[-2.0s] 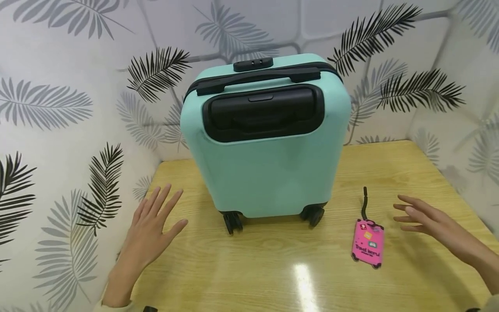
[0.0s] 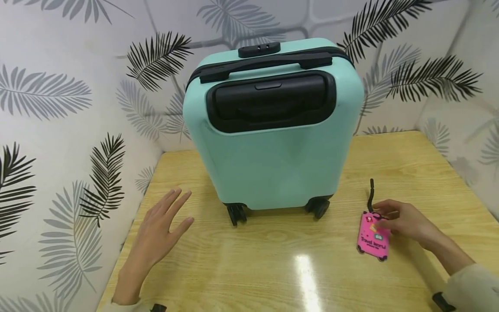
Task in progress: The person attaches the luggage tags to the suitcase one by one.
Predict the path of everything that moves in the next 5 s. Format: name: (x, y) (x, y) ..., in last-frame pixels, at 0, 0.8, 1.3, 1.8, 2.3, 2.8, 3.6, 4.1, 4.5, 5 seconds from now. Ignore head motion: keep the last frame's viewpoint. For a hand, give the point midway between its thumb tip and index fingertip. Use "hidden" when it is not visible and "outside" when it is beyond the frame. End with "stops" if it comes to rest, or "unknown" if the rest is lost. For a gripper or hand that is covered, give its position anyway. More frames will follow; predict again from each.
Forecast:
pink luggage tag with black strap: (373, 236) (372, 236) (370, 235) (369, 233) (369, 229) (367, 225) (371, 219) (370, 215) (372, 212) (375, 210)
left hand: (198, 202) (208, 208) (221, 205) (226, 203) (229, 204) (233, 204) (237, 203) (240, 202) (243, 199) (249, 194)
right hand: (363, 210) (362, 210) (364, 211) (365, 209) (364, 203) (365, 199) (365, 191) (366, 189) (368, 185) (373, 181)

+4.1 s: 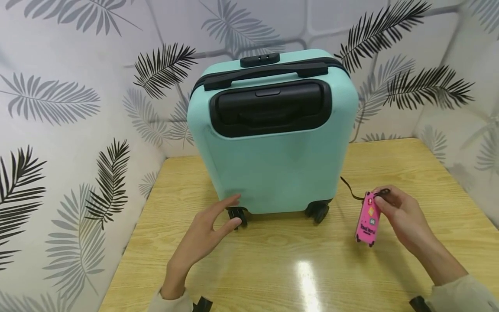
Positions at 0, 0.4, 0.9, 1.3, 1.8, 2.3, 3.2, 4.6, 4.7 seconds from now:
pink luggage tag with black strap: (369, 218) (370, 215) (372, 212) (376, 206) (386, 199) (390, 194) (390, 175) (365, 154) (364, 153)
left hand: (241, 205) (244, 201) (250, 196) (252, 190) (247, 178) (247, 173) (249, 159) (282, 129) (284, 127)
right hand: (364, 192) (366, 188) (371, 185) (377, 180) (389, 170) (395, 163) (399, 142) (371, 116) (369, 115)

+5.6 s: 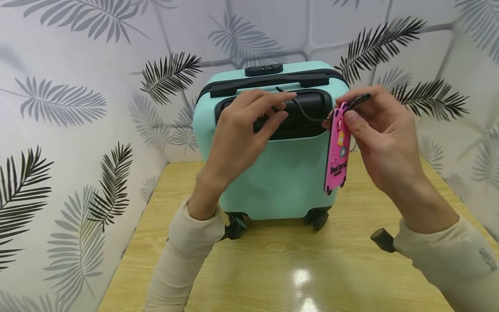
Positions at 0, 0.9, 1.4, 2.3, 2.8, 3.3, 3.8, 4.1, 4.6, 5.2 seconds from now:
pink luggage tag with black strap: (339, 148) (329, 120) (324, 101) (307, 96) (304, 104) (305, 107) (307, 107) (306, 107) (306, 108) (298, 116)
left hand: (290, 110) (293, 102) (286, 97) (277, 94) (277, 97) (267, 82) (267, 69) (278, 74) (274, 84) (279, 75)
right hand: (339, 111) (331, 84) (323, 66) (306, 64) (298, 74) (296, 76) (296, 77) (296, 78) (296, 79) (292, 86)

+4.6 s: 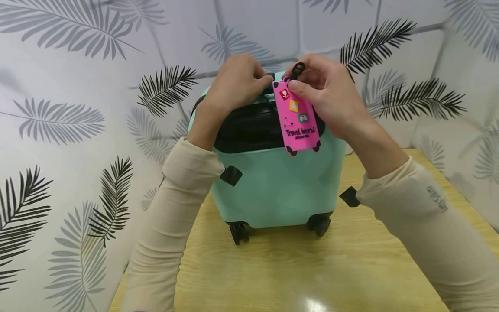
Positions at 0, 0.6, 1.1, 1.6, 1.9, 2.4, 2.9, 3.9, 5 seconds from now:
pink luggage tag with black strap: (296, 115) (289, 123) (282, 128) (273, 133) (271, 133) (273, 134) (270, 131) (266, 122) (269, 120)
left hand: (265, 93) (270, 84) (267, 80) (262, 72) (267, 82) (264, 77) (265, 80) (261, 73) (253, 76)
right hand: (285, 87) (282, 94) (273, 99) (264, 105) (268, 101) (270, 101) (270, 103) (269, 94) (269, 89)

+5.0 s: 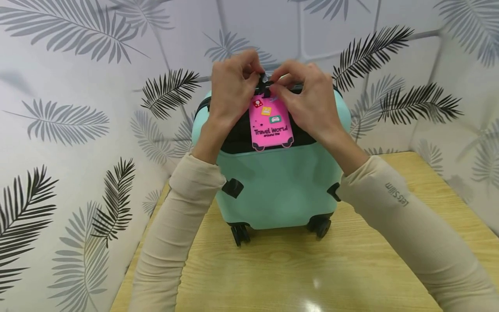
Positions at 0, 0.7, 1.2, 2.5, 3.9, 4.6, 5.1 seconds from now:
left hand: (256, 79) (260, 84) (265, 91) (270, 91) (267, 89) (264, 91) (261, 92)

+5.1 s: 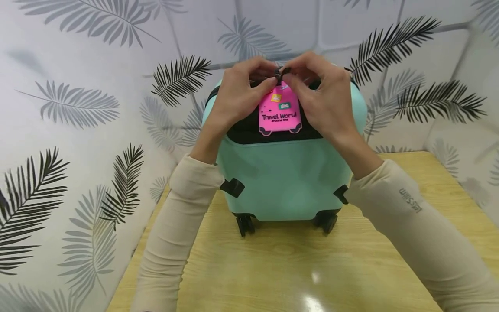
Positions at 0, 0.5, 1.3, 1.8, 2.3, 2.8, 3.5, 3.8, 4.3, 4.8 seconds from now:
right hand: (281, 79) (282, 83) (281, 82) (283, 76) (283, 74) (282, 71) (281, 73) (282, 69) (280, 74) (283, 68)

